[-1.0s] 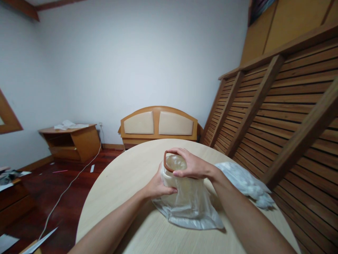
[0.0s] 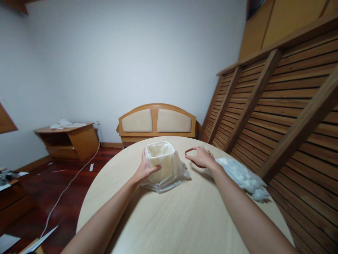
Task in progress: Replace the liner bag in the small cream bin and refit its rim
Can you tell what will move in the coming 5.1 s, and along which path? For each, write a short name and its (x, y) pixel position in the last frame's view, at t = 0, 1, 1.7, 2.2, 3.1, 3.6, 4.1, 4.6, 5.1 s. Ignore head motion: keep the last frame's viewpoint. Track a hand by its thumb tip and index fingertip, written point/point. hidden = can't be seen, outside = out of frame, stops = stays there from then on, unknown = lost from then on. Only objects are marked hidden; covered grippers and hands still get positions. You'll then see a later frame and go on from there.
brown plastic bin rim: (196, 158) (202, 165) stops
small cream bin: (161, 164) (161, 163) (164, 163) (174, 161) (175, 169) (175, 169) (176, 169) (175, 167) (174, 165)
thin translucent liner bag: (164, 169) (164, 168) (165, 158) (165, 154) (159, 152) (162, 158) (163, 149) (142, 151) (135, 159)
left hand: (161, 166)/(148, 146) (161, 166)/(148, 145) (163, 168)/(147, 145) (167, 169)/(165, 155) (147, 158)/(139, 141) (151, 158)/(154, 152) (166, 167)/(151, 145) (135, 149)/(133, 147) (132, 152)/(132, 150)
right hand: (186, 156)/(193, 150) (184, 168)/(181, 168) (179, 140)/(177, 140) (163, 165)/(161, 165) (166, 158)/(163, 148) (168, 158)/(168, 156) (172, 149)/(166, 147) (170, 152)/(163, 145) (213, 147)/(214, 144)

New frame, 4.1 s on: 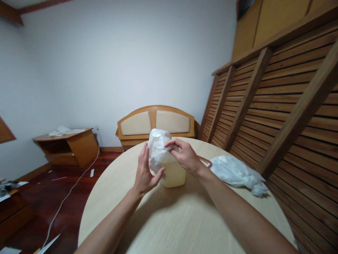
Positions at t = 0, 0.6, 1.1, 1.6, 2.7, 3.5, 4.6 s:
small cream bin: (173, 169) (173, 167) (173, 166) (173, 166) (173, 164) (173, 165) (173, 158)
thin translucent liner bag: (159, 150) (140, 154) (134, 161) (138, 167) stops
filled white plastic bag: (236, 174) (236, 174) (236, 174) hidden hidden (206, 161) (189, 209)
left hand: (164, 168)/(148, 147) (133, 152)/(131, 150) (131, 155)/(130, 153) (144, 165)/(143, 160) (168, 170)/(170, 158) (169, 174)/(171, 163) (178, 177)/(175, 181)
right hand: (168, 150)/(163, 148) (166, 153)/(159, 146) (209, 146)/(210, 143) unknown

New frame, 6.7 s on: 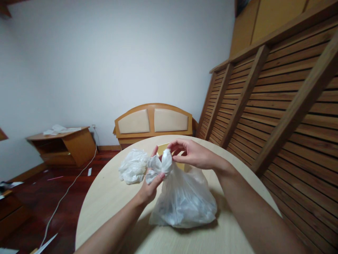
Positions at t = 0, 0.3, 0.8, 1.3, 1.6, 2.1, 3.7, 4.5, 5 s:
filled white plastic bag: (183, 196) (184, 200) (184, 200) (184, 200) (181, 189) (179, 193) (178, 199) (179, 205) (181, 202)
left hand: (163, 170)/(163, 154) (158, 171)/(163, 155) (169, 166)/(162, 150) (168, 163)/(166, 154) (157, 159)/(158, 160) unknown
right hand: (170, 160)/(167, 152) (169, 157)/(171, 161) (164, 144)/(167, 149) (167, 159)/(165, 149) (180, 141)/(175, 133) (168, 151)/(169, 147) (161, 175)/(158, 156) (165, 201)/(167, 191) (166, 190)/(157, 179)

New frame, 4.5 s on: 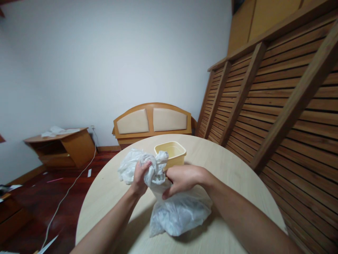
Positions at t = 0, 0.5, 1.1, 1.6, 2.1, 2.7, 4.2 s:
filled white plastic bag: (177, 204) (178, 201) (180, 200) (177, 184) (171, 180) (188, 132) (172, 141)
left hand: (151, 161)/(152, 164) (152, 159)/(154, 159) (157, 160)/(158, 161) (169, 174)/(162, 155) (165, 169)/(165, 161) (164, 165)/(157, 148) (158, 162)/(161, 155)
right hand: (163, 201)/(165, 190) (164, 189)/(155, 178) (173, 180)/(172, 180) (168, 171)/(161, 152) (169, 170)/(167, 166) (199, 120)/(197, 118) (181, 131)/(181, 130)

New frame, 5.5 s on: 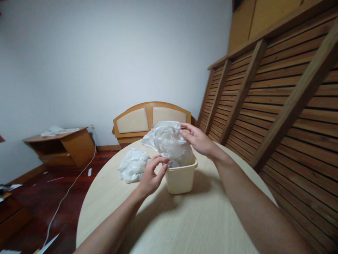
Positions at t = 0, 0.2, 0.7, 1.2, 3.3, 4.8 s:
filled white plastic bag: (171, 145) (170, 147) (174, 144) (174, 141) (183, 144) (176, 144)
left hand: (167, 165)/(169, 165) (166, 163)/(163, 150) (157, 155)/(149, 144) (151, 153)/(146, 143) (164, 141)/(165, 138) (162, 142)/(153, 122)
right hand: (177, 132)/(174, 127) (173, 155)/(170, 133) (179, 136)/(174, 130) (179, 137)/(180, 119) (183, 152)/(179, 141) (190, 151)/(185, 141)

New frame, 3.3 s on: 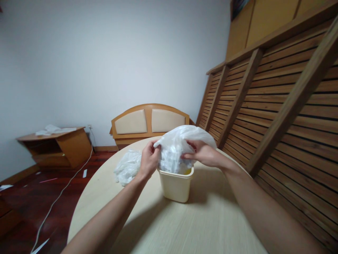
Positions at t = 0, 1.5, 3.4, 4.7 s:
filled white plastic bag: (180, 148) (172, 149) (193, 212) (166, 170)
left hand: (161, 145)/(162, 142) (159, 147)/(150, 126) (159, 199)/(159, 176) unknown
right hand: (179, 157)/(176, 145) (186, 156)/(182, 145) (235, 174)/(221, 178) (180, 162)/(172, 147)

